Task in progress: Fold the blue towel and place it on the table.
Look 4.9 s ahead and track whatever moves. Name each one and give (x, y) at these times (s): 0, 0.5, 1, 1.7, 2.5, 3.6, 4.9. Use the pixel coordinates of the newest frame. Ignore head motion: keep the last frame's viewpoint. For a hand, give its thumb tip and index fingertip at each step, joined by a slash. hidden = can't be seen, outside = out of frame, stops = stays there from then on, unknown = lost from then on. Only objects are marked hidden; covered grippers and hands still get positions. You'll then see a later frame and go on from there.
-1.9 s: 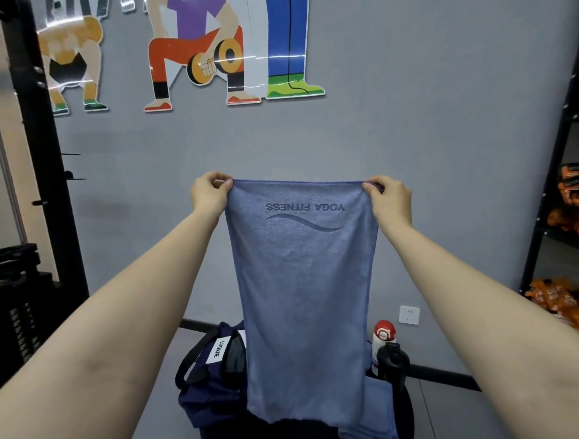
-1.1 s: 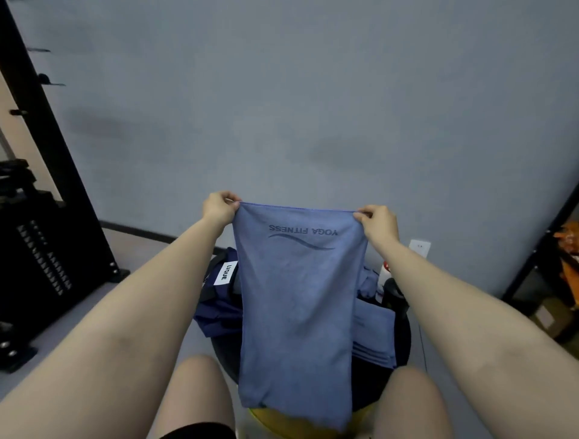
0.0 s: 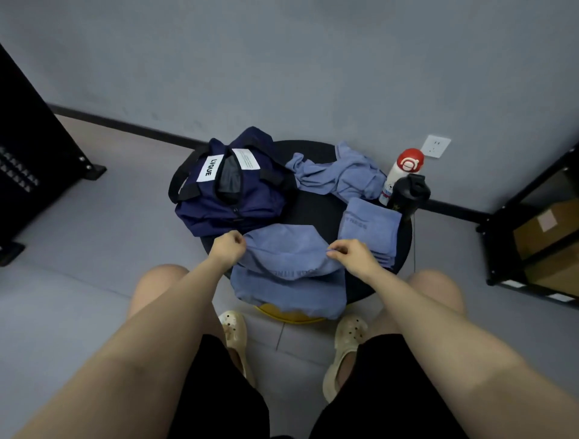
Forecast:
blue Yoga Fitness towel: (289, 269) (288, 268) (292, 268) (288, 263) (292, 225) (288, 226) (287, 218)
left hand: (240, 241)/(242, 247) (252, 242)/(255, 243) (264, 240)/(258, 241) (259, 223)/(261, 219) (233, 187)/(233, 181) (234, 177)/(234, 170) (218, 167)/(217, 167)
right hand: (328, 253)/(327, 256) (326, 259)/(329, 260) (334, 250)/(333, 250) (324, 232)/(328, 231) (365, 195)/(363, 195) (369, 198)/(363, 199) (356, 188)/(357, 177)

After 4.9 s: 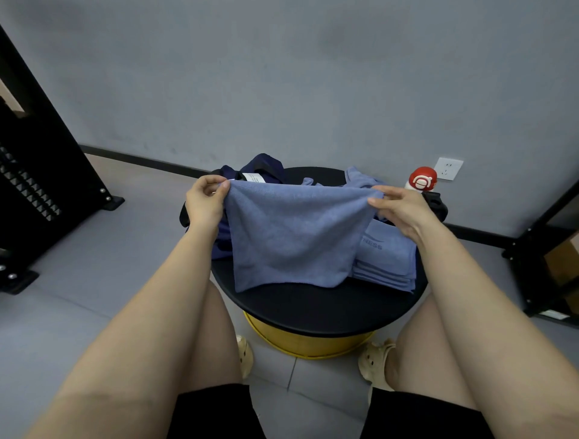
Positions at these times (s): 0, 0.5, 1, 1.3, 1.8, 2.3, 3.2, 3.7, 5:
blue Yoga Fitness towel: (297, 233) (303, 228) (303, 229) (304, 231) (312, 258) (305, 275) (302, 297) (302, 303) (298, 297)
left hand: (226, 182)/(225, 180) (226, 181)/(224, 171) (221, 180)/(219, 173) (222, 179)/(222, 184) (224, 197)/(224, 201) (237, 217)/(240, 219) (242, 266)/(245, 267) (239, 306)/(242, 308) (251, 277)/(241, 266)
right hand: (367, 200)/(368, 190) (388, 183)/(389, 171) (395, 180)/(388, 178) (400, 181)/(392, 187) (408, 197)/(401, 197) (381, 225)/(377, 228) (369, 266)/(368, 271) (364, 312)/(362, 314) (319, 307)/(319, 278)

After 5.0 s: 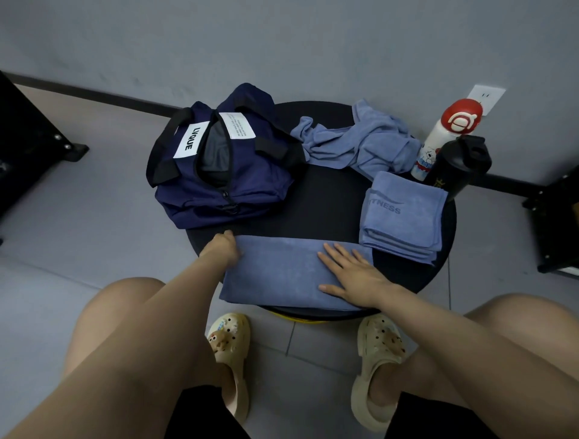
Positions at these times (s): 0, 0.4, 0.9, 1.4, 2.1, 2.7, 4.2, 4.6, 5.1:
blue Yoga Fitness towel: (295, 272) (293, 271) (278, 267) (295, 269) (316, 265) stops
left hand: (238, 250)/(226, 235) (241, 262)/(231, 252) (231, 240)/(219, 226) (266, 256)/(270, 222) (312, 267)/(307, 235) (318, 280)/(309, 243) (304, 272)/(293, 238) (292, 255)/(278, 242) (288, 255)/(282, 251)
right hand: (320, 285)/(320, 249) (305, 292)/(301, 257) (278, 266)/(280, 245) (271, 246)/(276, 241) (339, 256)/(338, 255) (345, 259)/(349, 244) (322, 276)/(331, 242) (341, 257)/(350, 241) (339, 259)/(344, 257)

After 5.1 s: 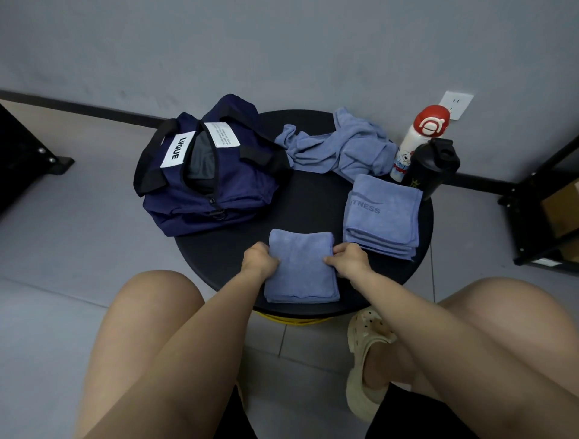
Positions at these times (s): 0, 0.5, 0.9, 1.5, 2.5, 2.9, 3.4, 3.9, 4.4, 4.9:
blue Yoga Fitness towel: (301, 266) (317, 226) (368, 198) (379, 210) (385, 198) stops
blue towel: (338, 148) (338, 148) (338, 148) (338, 148) (338, 148) (338, 148) (332, 153) (324, 143) (326, 100) (326, 23)
left hand: (275, 257)/(270, 254) (294, 211)/(288, 207) (346, 179)/(341, 175) (362, 193)/(354, 191) (365, 190)/(365, 170) (312, 150)/(310, 135) (298, 145)/(296, 141) (307, 112)/(306, 109) (319, 24)/(320, 23) outside
right hand: (324, 258)/(329, 257) (347, 221)/(353, 218) (404, 192)/(410, 189) (418, 206)/(420, 204) (377, 200)/(387, 179) (348, 152)/(353, 136) (312, 141)/(309, 136) (309, 107)/(307, 106) (325, 14)/(324, 15) outside

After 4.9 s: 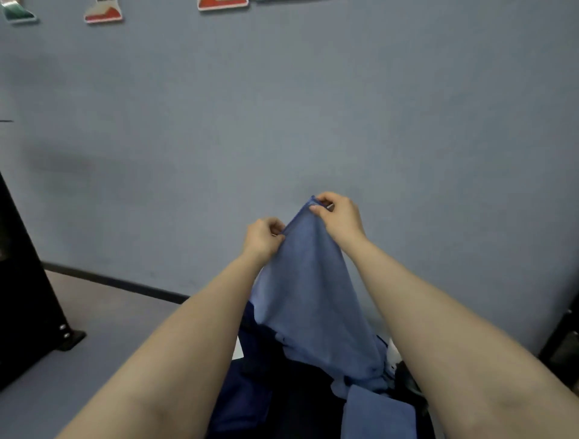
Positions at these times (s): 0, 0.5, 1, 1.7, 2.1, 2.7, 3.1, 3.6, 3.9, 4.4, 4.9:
blue towel: (309, 297) (287, 291) (270, 303) (278, 386) (278, 436) outside outside outside outside outside outside
left hand: (278, 238)/(283, 233) (228, 223)/(236, 220) (164, 185)/(181, 183) (47, 132)/(92, 124) outside/(29, 102) (133, 275)/(151, 271) (179, 323)/(191, 319) (196, 415)/(204, 413) outside outside outside
right hand: (311, 206)/(311, 205) (314, 169)/(313, 169) (337, 136)/(325, 128) (449, 86)/(432, 95) (509, 73)/(476, 86) (393, 276)/(386, 277) (362, 323)/(358, 322) (342, 411)/(340, 410) outside outside outside

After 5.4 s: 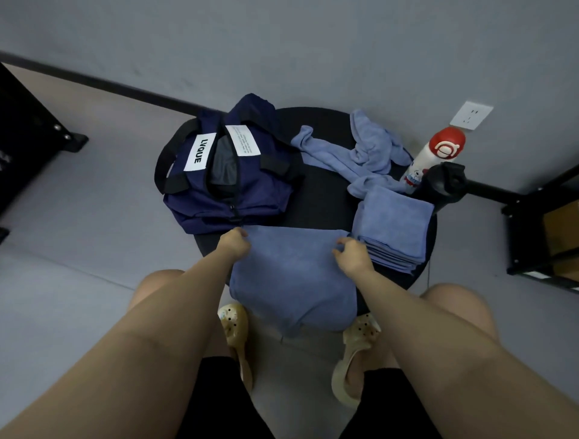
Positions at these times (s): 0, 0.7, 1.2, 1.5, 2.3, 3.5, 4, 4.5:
blue towel: (293, 275) (295, 274) (294, 271) (294, 268) (301, 250) (315, 281) (309, 310) (303, 277)
left hand: (245, 241)/(243, 233) (255, 227)/(257, 229) (237, 214)/(238, 209) (232, 212)/(228, 197) (215, 192)/(216, 177) (196, 195)/(204, 190) (217, 230)/(221, 232) (227, 210)/(230, 211)
right hand: (340, 246)/(339, 239) (338, 231)/(339, 233) (355, 221)/(356, 213) (374, 211)/(374, 208) (396, 204)/(399, 205) (470, 231)/(457, 227) (426, 256)/(420, 255) (395, 223)/(390, 227)

